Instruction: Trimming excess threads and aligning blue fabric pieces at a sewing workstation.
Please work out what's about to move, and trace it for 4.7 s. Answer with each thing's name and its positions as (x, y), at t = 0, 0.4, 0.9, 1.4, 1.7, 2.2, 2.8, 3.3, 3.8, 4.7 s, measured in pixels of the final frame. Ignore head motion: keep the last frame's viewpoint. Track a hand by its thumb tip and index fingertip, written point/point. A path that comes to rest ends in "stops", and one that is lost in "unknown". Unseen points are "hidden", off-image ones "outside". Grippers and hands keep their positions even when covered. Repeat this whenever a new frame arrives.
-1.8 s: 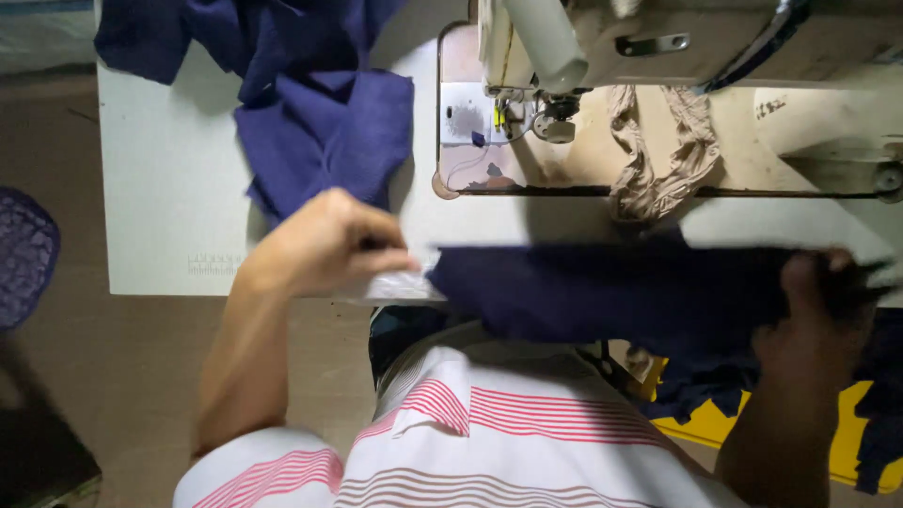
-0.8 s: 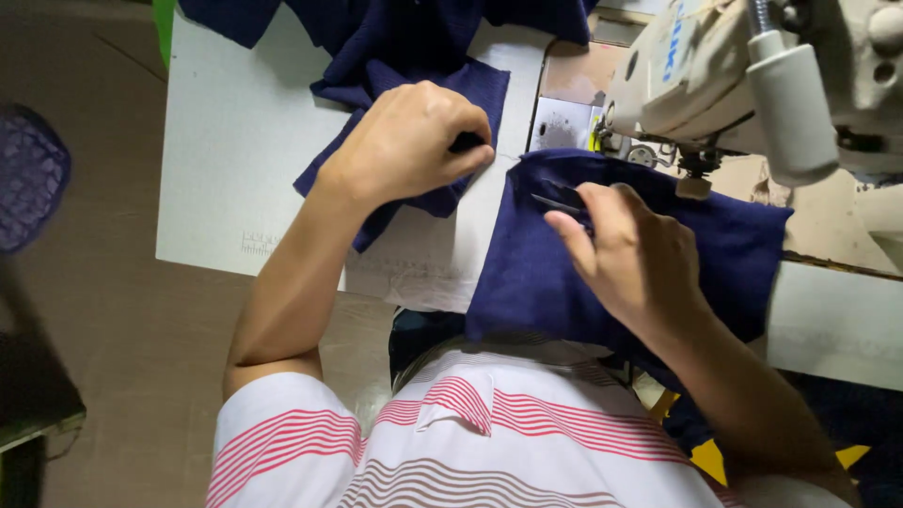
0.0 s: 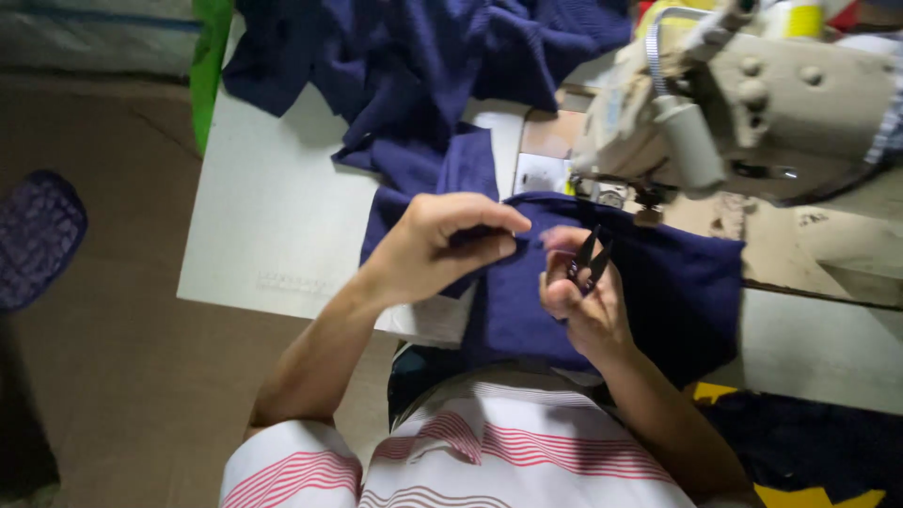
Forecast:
thread snips: (586, 265) (616, 290) (626, 313) hidden hidden hidden (589, 266) (586, 302) (584, 337) (684, 244)
blue fabric piece: (430, 198) (460, 235) (484, 221) (487, 277) (489, 320) (494, 273) (488, 262) (489, 259) (498, 260) (545, 289)
blue fabric piece: hidden hidden hidden hidden hidden (463, 134) (463, 134) (463, 134) (463, 134) (375, 217)
left hand: (515, 249)/(528, 227) (560, 288)/(560, 271) (572, 315)/(584, 261) (471, 267)/(488, 241) (614, 293)/(593, 276) (487, 248)/(472, 241) (531, 261)/(538, 255) (540, 269)/(545, 262) (521, 317)/(522, 304) (416, 237)/(380, 218)
right hand: (555, 283)/(547, 243) (550, 308)/(561, 262) (577, 323)/(581, 319) (515, 327)/(516, 318) (597, 361)/(602, 356) (523, 311)/(537, 314) (610, 260)/(554, 241) (551, 279)/(539, 283) (541, 327)/(544, 324) (676, 245)/(685, 232)

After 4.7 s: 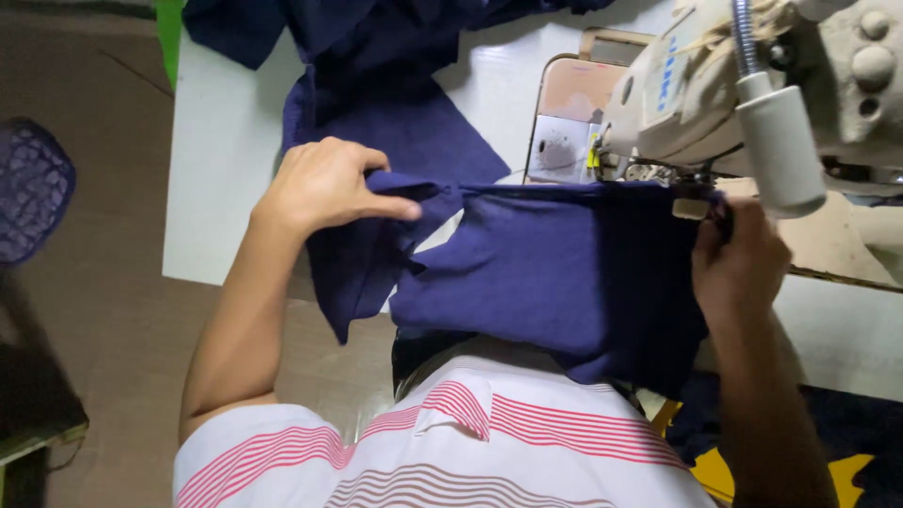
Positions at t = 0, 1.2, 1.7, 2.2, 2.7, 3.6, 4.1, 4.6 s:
thread snips: (722, 222) (485, 246) (656, 241) (626, 383) (569, 317) (497, 233) (538, 243) hidden
blue fabric piece: (564, 275) (573, 263) (586, 261) (602, 259) hidden hidden hidden hidden
blue fabric piece: (374, 198) (358, 188) (384, 202) (446, 347) (576, 285) (554, 278) stops
blue fabric piece: hidden hidden hidden hidden (363, 275) (376, 263) (390, 290) (574, 408)
left hand: (421, 214)/(381, 189) (449, 220)/(445, 212) (506, 207)/(497, 202) (346, 309)/(309, 286) (447, 199)/(424, 192) (466, 175)/(464, 169) (479, 231)/(480, 215) (278, 368)/(281, 332)
right hand: (714, 222)/(725, 208) (481, 208)/(466, 243) (649, 250)/(665, 232) (573, 357)/(572, 349) (795, 261)/(814, 254) (497, 178)/(472, 211) (483, 256)/(497, 211) (844, 468)/(793, 470)

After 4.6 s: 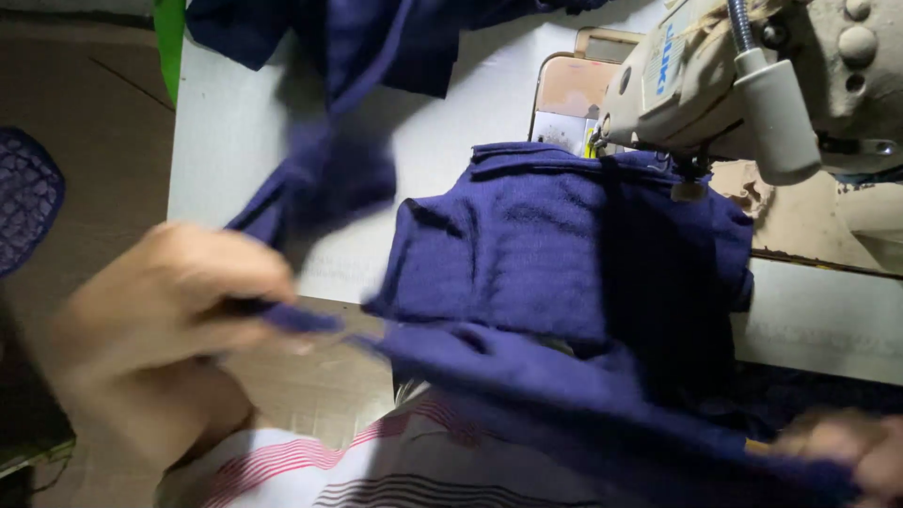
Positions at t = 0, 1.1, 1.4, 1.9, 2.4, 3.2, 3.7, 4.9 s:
thread snips: hidden (510, 233) (512, 227) hidden hidden (506, 190) (499, 187) (892, 285)
blue fabric piece: (578, 402) (624, 261) (624, 261) (624, 261) (624, 261) hidden hidden hidden
blue fabric piece: (310, 198) (370, 255) (376, 265) (450, 297) (636, 331) (627, 283) (627, 283) (616, 281)
blue fabric piece: hidden hidden hidden hidden (350, 291) (347, 245) (356, 247) (342, 192)
left hand: (295, 350)/(296, 317) (454, 171)/(460, 158) (439, 190)/(442, 172) (450, 309)/(452, 291) (440, 234)/(410, 214) (450, 191)/(453, 180) (448, 197)/(456, 182) (516, 222)/(513, 216)
right hand: (847, 447)/(797, 453) (504, 180)/(476, 212) (516, 187)/(483, 222) (508, 318)/(519, 294) (837, 291)/(846, 263) (498, 206)/(525, 210) (496, 206)/(527, 210) (596, 209)/(601, 211)

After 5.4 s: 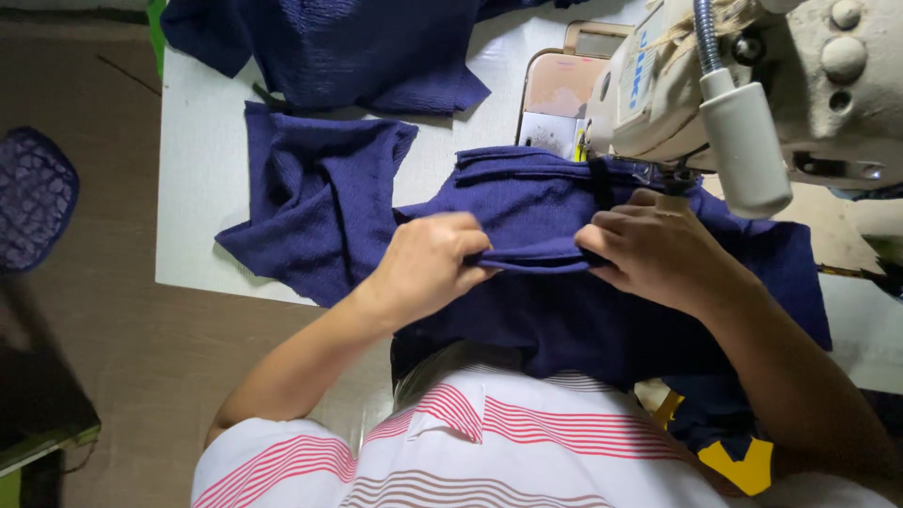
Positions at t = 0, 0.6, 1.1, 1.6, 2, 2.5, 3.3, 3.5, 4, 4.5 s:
blue fabric piece: (593, 296) (591, 287) (586, 291) (593, 294) (592, 306) (568, 371) (594, 501) (553, 333) (545, 265) (532, 246)
left hand: (487, 271)/(483, 251) (486, 246)/(514, 213) (514, 230)/(526, 227) (509, 290)/(501, 269) (499, 244)/(494, 249) (475, 308)/(507, 287) (411, 385)/(423, 328) (488, 212)/(464, 209) (471, 162)/(431, 194) (386, 252)/(364, 253)
right hand: (595, 267)/(588, 240) (578, 249)/(575, 223) (578, 251)/(576, 218) (606, 274)/(599, 238) (587, 254)/(576, 227) (662, 328)/(660, 306) (796, 425)/(797, 383) (718, 265)/(737, 212) (561, 271)/(579, 232) (517, 284)/(548, 217)

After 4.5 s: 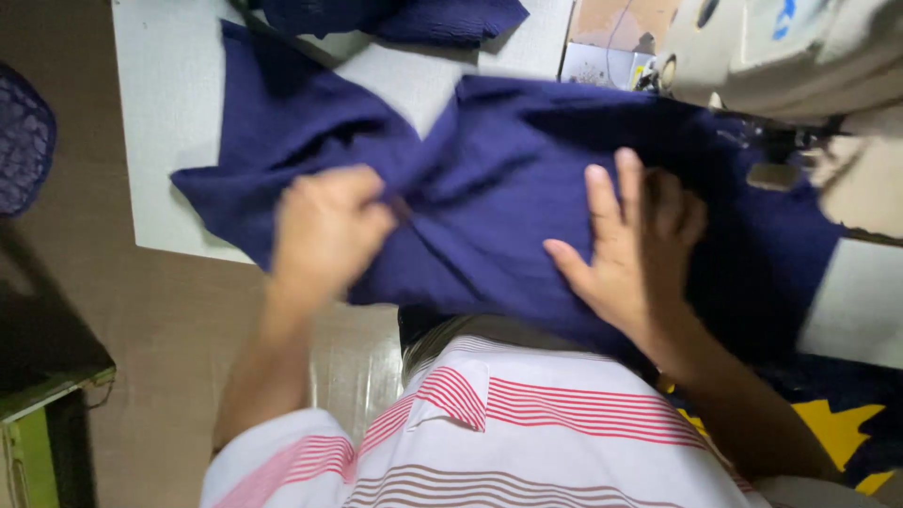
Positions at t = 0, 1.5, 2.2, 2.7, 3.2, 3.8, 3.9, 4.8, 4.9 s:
thread snips: outside outside hidden hidden hidden (872, 392) (843, 367) (643, 186) (641, 212)
blue fabric piece: (578, 212) (699, 292) (857, 271) (852, 252) stops
blue fabric piece: (275, 141) (275, 141) (275, 141) (358, 240) (410, 260) (573, 311) (505, 337) (501, 228) (493, 225)
blue fabric piece: hidden outside outside outside outside (228, 116) (180, 222) (288, 173) (289, 165)
left hand: (400, 212)/(373, 212) (687, 224)/(701, 203) (813, 223)/(827, 203) (514, 284)/(496, 250) (513, 225)/(512, 209) (208, 229)/(138, 251) (109, 313)/(31, 368) (375, 0)/(351, 6) (375, 1)/(350, 10)
right hand: (548, 249)/(591, 172) (617, 306)/(641, 264) (809, 202)/(869, 152) unknown

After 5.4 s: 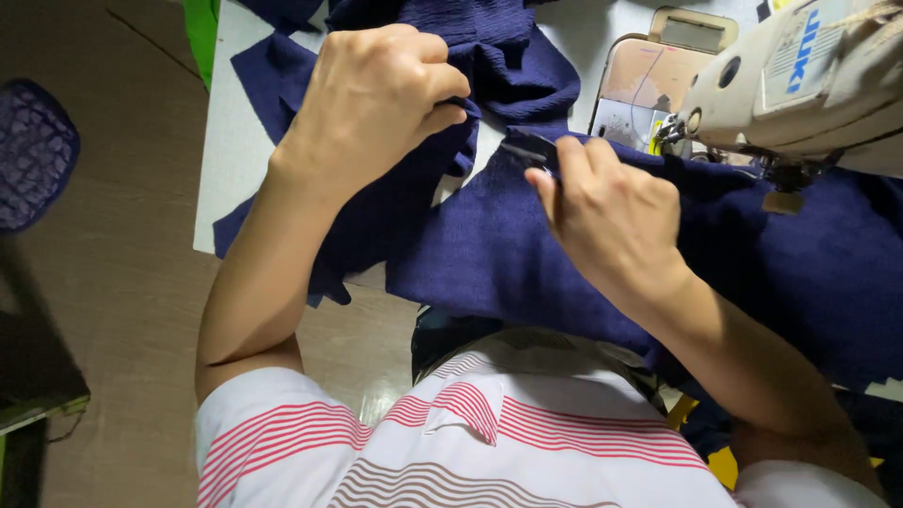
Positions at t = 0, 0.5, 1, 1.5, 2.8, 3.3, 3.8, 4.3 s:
thread snips: (536, 158) (587, 217) (684, 217) (734, 218) (500, 141) (499, 138) (520, 136) (587, 309)
blue fabric piece: (360, 212) (393, 256) (582, 347) (575, 250) (525, 263) (525, 263) (525, 263) (593, 235)
blue fabric piece: hidden hidden hidden (400, 145) (360, 168) (369, 170) (376, 177) (393, 180)
left hand: (462, 116)/(455, 95) (516, 211)/(493, 205) (385, 269)/(355, 239) (451, 96)/(468, 80) (458, 133)/(470, 127) (468, 140)/(477, 143) (480, 145)/(479, 149) (550, 190)/(574, 190)
right hand: (530, 173)/(567, 166) (514, 263)/(560, 229) (819, 402)/(800, 393) (749, 223)/(742, 182) (505, 151)/(537, 153) (506, 145)/(537, 166) (512, 146)/(556, 150) (597, 287)/(603, 280)

